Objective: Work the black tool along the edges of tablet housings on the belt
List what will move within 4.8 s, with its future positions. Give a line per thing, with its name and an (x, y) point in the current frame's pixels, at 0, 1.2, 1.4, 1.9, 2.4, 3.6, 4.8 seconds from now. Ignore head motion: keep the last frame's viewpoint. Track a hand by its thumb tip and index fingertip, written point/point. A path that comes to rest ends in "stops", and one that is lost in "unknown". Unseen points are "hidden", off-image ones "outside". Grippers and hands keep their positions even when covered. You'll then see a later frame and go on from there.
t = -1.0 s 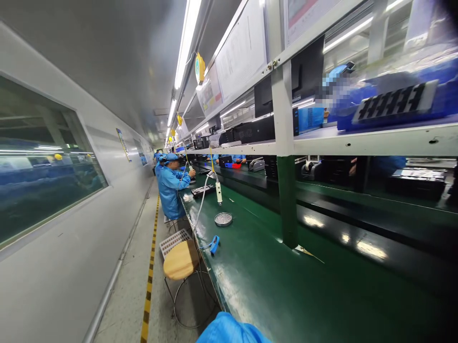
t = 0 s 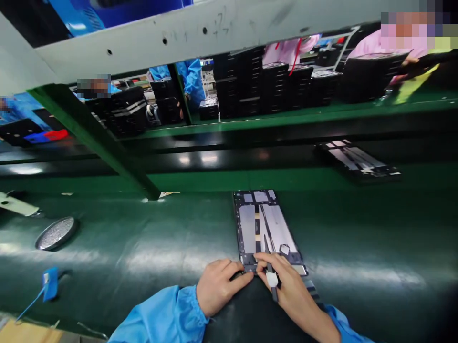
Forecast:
black tool with white label: (272, 280) (292, 286) (293, 286) (300, 287) (292, 284) (284, 280) (267, 241)
left hand: (246, 279)/(253, 274) (245, 279)/(255, 269) (245, 278)/(255, 269) (244, 279)/(254, 272) (247, 295)/(254, 282) (253, 314)/(268, 312) (243, 279)/(250, 273)
right hand: (262, 271)/(255, 258) (272, 278)/(267, 275) (275, 276)/(270, 275) (279, 276)/(270, 271) (272, 278)/(265, 273) (269, 284)/(273, 291) (254, 251)/(258, 252)

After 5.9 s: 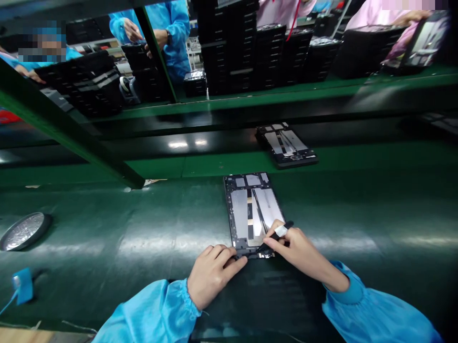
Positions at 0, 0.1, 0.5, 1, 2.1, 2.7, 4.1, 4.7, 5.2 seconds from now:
black tool with white label: (279, 232) (278, 234) (279, 232) (279, 233) (284, 185) (294, 160) (270, 262) (264, 265) (265, 265)
open tablet housing: (254, 214) (254, 214) (254, 214) (254, 214) (217, 168) (161, 153) stops
open tablet housing: (286, 144) (286, 144) (286, 144) (286, 144) (286, 144) (268, 144) (263, 216) stops
left hand: (235, 263)/(245, 257) (235, 263)/(246, 257) (235, 265)/(248, 257) (235, 264)/(248, 255) (220, 197)/(226, 187) (244, 168)/(240, 154) (248, 261)/(250, 255) (244, 264)/(246, 260) (235, 269)/(246, 260)
right hand: (263, 237)/(267, 243) (262, 238)/(266, 243) (262, 238)/(266, 243) (263, 237)/(267, 243) (276, 179)/(266, 176) (288, 159)/(291, 153) (255, 256)/(252, 254) (261, 258)/(249, 252) (261, 258)/(249, 250)

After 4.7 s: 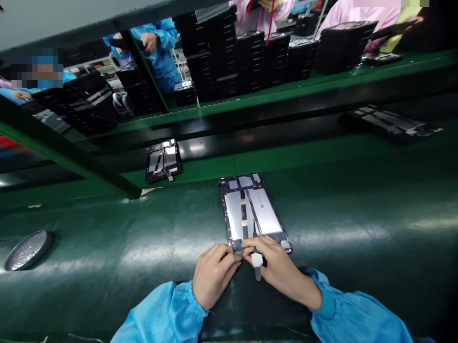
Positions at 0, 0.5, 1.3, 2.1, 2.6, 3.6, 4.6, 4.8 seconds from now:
black tool with white label: (257, 261) (258, 261) (279, 261) (280, 260) (279, 269) (269, 265) (255, 223) (255, 223)
left hand: (238, 262)/(240, 258) (230, 267)/(240, 257) (231, 264)/(242, 255) (233, 265)/(244, 255) (233, 268)/(242, 259) (246, 299)/(259, 291) (233, 265)/(240, 258) (233, 265)/(240, 259)
right hand: (254, 255)/(242, 250) (255, 254)/(241, 248) (263, 258)/(254, 251) (266, 254)/(261, 257) (264, 267)/(254, 260) (256, 272)/(261, 276) (239, 236)/(247, 237) (239, 235)/(246, 237)

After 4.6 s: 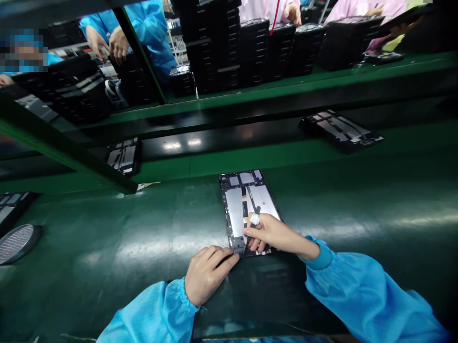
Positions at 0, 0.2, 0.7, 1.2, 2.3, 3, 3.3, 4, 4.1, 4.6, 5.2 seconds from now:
black tool with white label: (254, 221) (254, 221) (255, 222) (260, 224) (269, 226) (269, 227) (263, 222) (255, 222) (255, 222) (271, 220) (276, 229)
left hand: (231, 263)/(238, 256) (231, 263)/(238, 256) (231, 264)/(238, 256) (234, 258)/(239, 251) (241, 257)/(239, 257) (230, 270)/(240, 256) (232, 266)/(240, 256) (232, 263)/(238, 257) (232, 264)/(237, 257) (232, 267)/(243, 257) (230, 262)/(242, 255)
right hand: (238, 234)/(245, 235) (238, 233)/(245, 235) (240, 235)/(245, 236) (245, 237)/(252, 236) (253, 238)/(260, 238) (253, 239)/(261, 239) (246, 234)/(253, 234) (240, 236)/(245, 235) (241, 236)/(245, 236) (253, 228)/(258, 232) (259, 234)/(263, 239)

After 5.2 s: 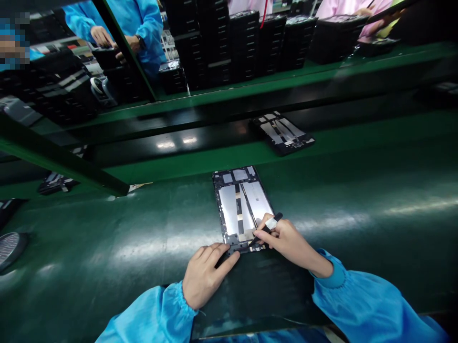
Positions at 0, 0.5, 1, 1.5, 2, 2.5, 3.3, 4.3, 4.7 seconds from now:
black tool with white label: (270, 225) (270, 226) (277, 220) (307, 168) (289, 146) (287, 185) (266, 260) (259, 262) (261, 260)
open tablet housing: (243, 208) (243, 208) (243, 208) (220, 170) (179, 146) stops
open tablet housing: (282, 131) (282, 131) (282, 131) (282, 131) (270, 131) (256, 171) (249, 213) stops
left hand: (225, 260)/(238, 253) (226, 261)/(240, 251) (224, 262)/(238, 251) (220, 200)/(224, 187) (243, 167)/(248, 155) (235, 203)/(227, 181) (242, 259)/(243, 259) (234, 263)/(239, 256) (230, 267)/(239, 258)
right hand: (254, 231)/(258, 236) (253, 231)/(257, 237) (258, 223)/(262, 227) (296, 163)/(291, 160) (287, 150)/(292, 138) (276, 192)/(280, 170) (253, 253)/(243, 245) (248, 254)/(237, 245) (250, 253)/(237, 243)

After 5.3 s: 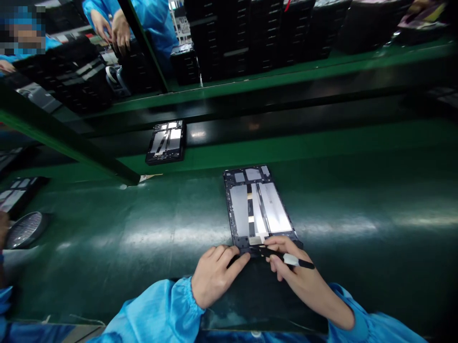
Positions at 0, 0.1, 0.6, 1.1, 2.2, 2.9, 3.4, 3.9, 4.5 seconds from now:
black tool with white label: (289, 259) (285, 259) (299, 259) (284, 269) (277, 226) (261, 221) (260, 222) (282, 228) (282, 229)
left hand: (237, 263)/(248, 254) (237, 263)/(248, 254) (236, 262)/(248, 254) (234, 268)/(245, 260) (240, 282)/(250, 276) (233, 262)/(241, 256) (232, 263)/(243, 256) (234, 264)/(247, 257) (233, 263)/(250, 255)
right hand: (271, 255)/(264, 248) (268, 255)/(263, 254) (278, 254)/(272, 252) (265, 266)/(259, 261) (257, 237)/(264, 240) (244, 236)/(251, 234) (245, 236)/(251, 234) (262, 234)/(268, 238) (263, 234)/(269, 241)

